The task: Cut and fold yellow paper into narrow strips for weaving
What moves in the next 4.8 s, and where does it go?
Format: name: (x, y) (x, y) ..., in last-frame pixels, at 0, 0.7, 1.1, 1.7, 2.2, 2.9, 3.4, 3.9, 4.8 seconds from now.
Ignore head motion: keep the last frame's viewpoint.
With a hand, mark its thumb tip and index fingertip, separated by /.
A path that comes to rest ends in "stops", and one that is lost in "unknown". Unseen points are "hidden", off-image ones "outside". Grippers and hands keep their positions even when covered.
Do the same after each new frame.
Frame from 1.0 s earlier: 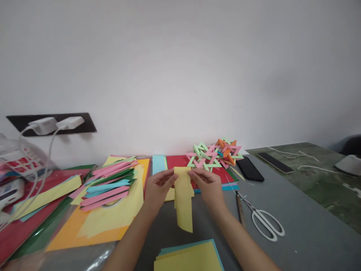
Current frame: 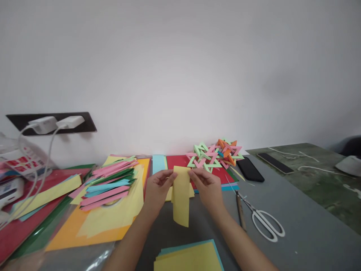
yellow paper strip: (181, 196) (184, 197) (184, 197) (186, 199) (187, 202) (188, 202) (185, 205) (182, 208) (187, 201)
right hand: (191, 173)/(188, 174) (191, 174)/(191, 173) (193, 172)/(190, 174) (193, 173)/(192, 175) (193, 172)/(191, 176) (189, 174)/(190, 180) (188, 175)/(190, 182) (186, 178)/(187, 180) (188, 174)/(187, 176)

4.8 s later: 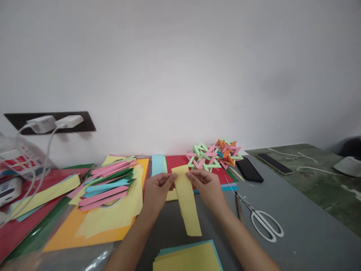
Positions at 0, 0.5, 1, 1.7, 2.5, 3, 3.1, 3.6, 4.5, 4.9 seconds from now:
yellow paper strip: (187, 201) (186, 196) (185, 190) (182, 187) (183, 178) (183, 174) (183, 174) (180, 171) (181, 168) (183, 168)
left hand: (178, 176)/(178, 178) (180, 179)/(180, 181) (179, 179)/(178, 178) (178, 179)/(178, 181) (179, 180)/(179, 180) (181, 182)/(180, 182) (182, 182)/(180, 184) (180, 181)/(178, 182) (185, 182)/(181, 186) (183, 181)/(181, 186)

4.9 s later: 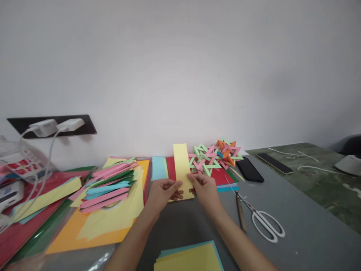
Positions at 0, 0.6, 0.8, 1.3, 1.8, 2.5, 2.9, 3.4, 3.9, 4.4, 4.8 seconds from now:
yellow paper strip: (182, 169) (174, 168) (175, 169) (179, 177) (178, 183) (188, 204) (182, 206) (176, 205) (176, 205) (176, 205) (175, 221)
yellow paper strip: (176, 196) (176, 196) (176, 196) (176, 196) (176, 196) (176, 196) (176, 196) (176, 196) (176, 196) (192, 238) (191, 235)
slim brown-handled knife: (240, 213) (240, 213) (240, 213) (240, 213) (240, 213) (240, 213) (240, 213) (239, 205) (238, 197) (230, 211) (212, 221)
left hand: (183, 182)/(181, 187) (176, 176)/(175, 178) (176, 178)/(174, 180) (177, 179)/(176, 180) (174, 176)/(173, 176) (179, 185)/(178, 188) (165, 195)/(169, 204) (157, 211)/(164, 206) (167, 233)/(172, 219) (175, 223)/(179, 218) (177, 227)/(183, 220)
right hand: (188, 175)/(186, 180) (184, 177)/(184, 185) (185, 177)/(182, 181) (184, 178)/(181, 180) (182, 181)/(180, 185) (184, 188)/(182, 190) (191, 198)/(192, 210) (228, 196)/(227, 194) (237, 201)/(232, 191) (213, 207)/(208, 207) (197, 220)/(196, 217)

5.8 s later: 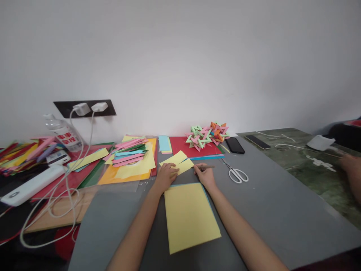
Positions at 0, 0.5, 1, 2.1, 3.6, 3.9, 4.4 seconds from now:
yellow paper strip: (183, 166) (183, 166) (183, 166) (181, 171) (185, 173) (184, 173) (182, 175)
slim brown-handled knife: (203, 168) (210, 167) (206, 167) hidden (199, 162) (200, 164) (194, 166)
left hand: (177, 175)/(180, 172) (177, 174)/(181, 172) (177, 175)/(180, 172) (175, 172)/(179, 167) (181, 177)/(182, 174) (183, 179)/(182, 174) (184, 180)/(183, 176)
right hand: (194, 165)/(195, 167) (200, 163)/(200, 165) (198, 164)/(198, 165) (190, 175)/(192, 169) (194, 159)/(194, 159) (192, 160)/(192, 165) (187, 163)/(191, 169)

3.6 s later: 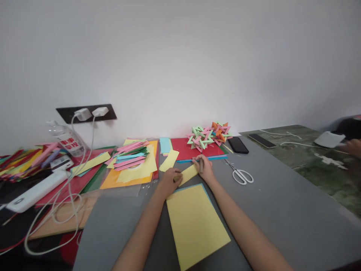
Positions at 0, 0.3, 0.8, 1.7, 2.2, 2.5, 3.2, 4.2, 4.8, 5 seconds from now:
slim brown-handled knife: (201, 163) (202, 166) (196, 168) (201, 165) (210, 161) (208, 163) (216, 162) (201, 166) (198, 167) (198, 167)
right hand: (195, 160)/(196, 160) (193, 161)/(193, 167) (189, 164)/(193, 171) (195, 161)/(198, 167) (204, 157)/(207, 163) (200, 158)/(203, 164) (207, 156)/(208, 161) (192, 163)/(193, 168) stops

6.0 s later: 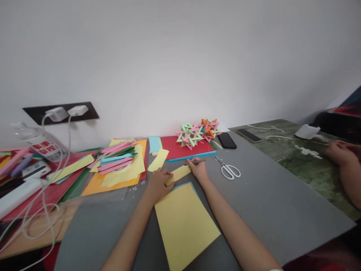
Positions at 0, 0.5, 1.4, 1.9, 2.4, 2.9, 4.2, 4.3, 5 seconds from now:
yellow paper strip: (178, 174) (179, 173) (181, 179) (181, 180) (180, 179) (185, 156) (174, 168) stops
slim brown-handled knife: (195, 162) (201, 160) (192, 167) (191, 169) (189, 169) (199, 162) (189, 169) stops
left hand: (175, 183)/(175, 179) (174, 182)/(176, 179) (170, 178)/(171, 173) (175, 184)/(172, 172) (175, 184)/(172, 169) (168, 172)/(165, 162) (169, 179)/(174, 176) stops
right hand: (188, 160)/(191, 166) (193, 157)/(194, 161) (185, 173)/(188, 168) (184, 175)/(188, 170) (179, 176)/(187, 171) (189, 160)/(195, 161) (177, 169)/(181, 174) (176, 170)/(181, 175) (182, 167)/(186, 171)

